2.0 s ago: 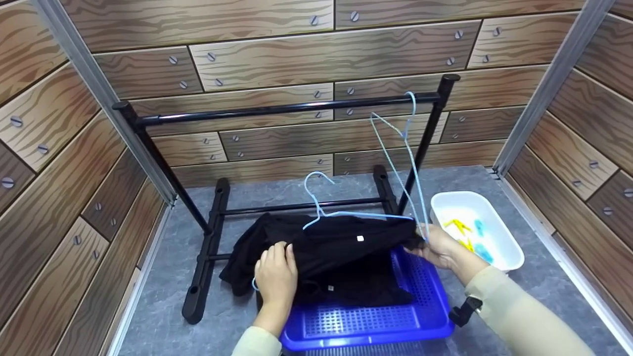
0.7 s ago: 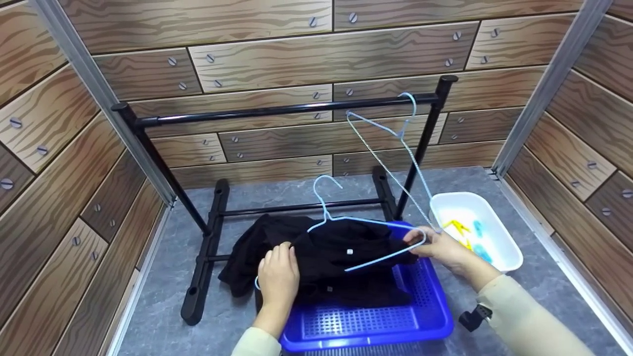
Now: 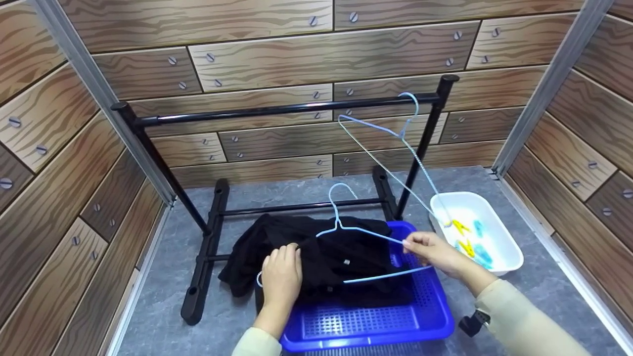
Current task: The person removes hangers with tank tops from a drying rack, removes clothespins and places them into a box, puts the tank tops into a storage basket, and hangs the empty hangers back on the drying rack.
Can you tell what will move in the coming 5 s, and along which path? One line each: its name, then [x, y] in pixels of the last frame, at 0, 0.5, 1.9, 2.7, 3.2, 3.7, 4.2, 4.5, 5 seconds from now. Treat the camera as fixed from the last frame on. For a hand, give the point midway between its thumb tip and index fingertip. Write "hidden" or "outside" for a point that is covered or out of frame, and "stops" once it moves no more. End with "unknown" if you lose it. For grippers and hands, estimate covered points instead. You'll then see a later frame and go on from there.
light blue wire hanger: [342, 252] [342, 252] [353, 242] [360, 238] [363, 237] [368, 239] [381, 233] stops
left hand: [308, 251] [307, 252] [295, 250] [286, 247] [286, 247] [288, 250] [275, 249] [281, 250] unknown
right hand: [411, 250] [411, 249] [418, 243] [426, 241] [431, 243] [433, 245] [448, 242] stops

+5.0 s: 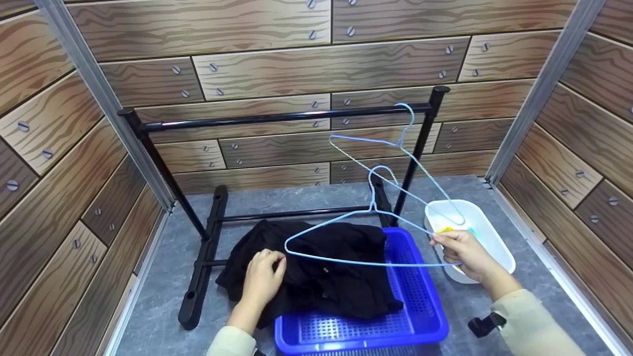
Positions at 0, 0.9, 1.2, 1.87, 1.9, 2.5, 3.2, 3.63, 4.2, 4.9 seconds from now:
light blue wire hanger: [375, 236] [363, 242] [358, 244] [353, 241] [352, 241] [338, 235] [305, 200] [299, 184] [295, 173] [299, 162]
right hand: [440, 245] [432, 246] [428, 246] [421, 243] [421, 243] [421, 240] [419, 245] [417, 247] [415, 249] [414, 253]

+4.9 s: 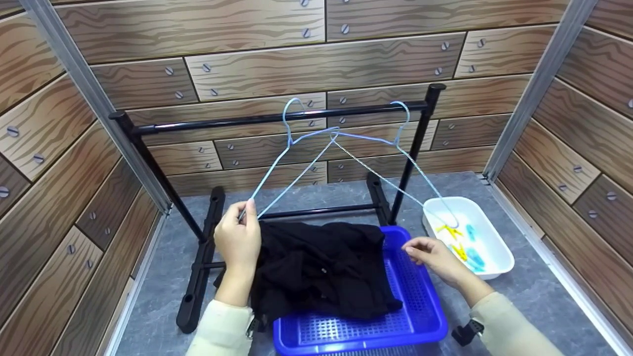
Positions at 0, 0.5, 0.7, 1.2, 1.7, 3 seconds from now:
light blue wire hanger: [295, 162] [297, 162] [300, 167] [309, 170] [318, 169] [321, 171]
left hand: [263, 208] [270, 206] [276, 212] [288, 218] [303, 219] [321, 232]

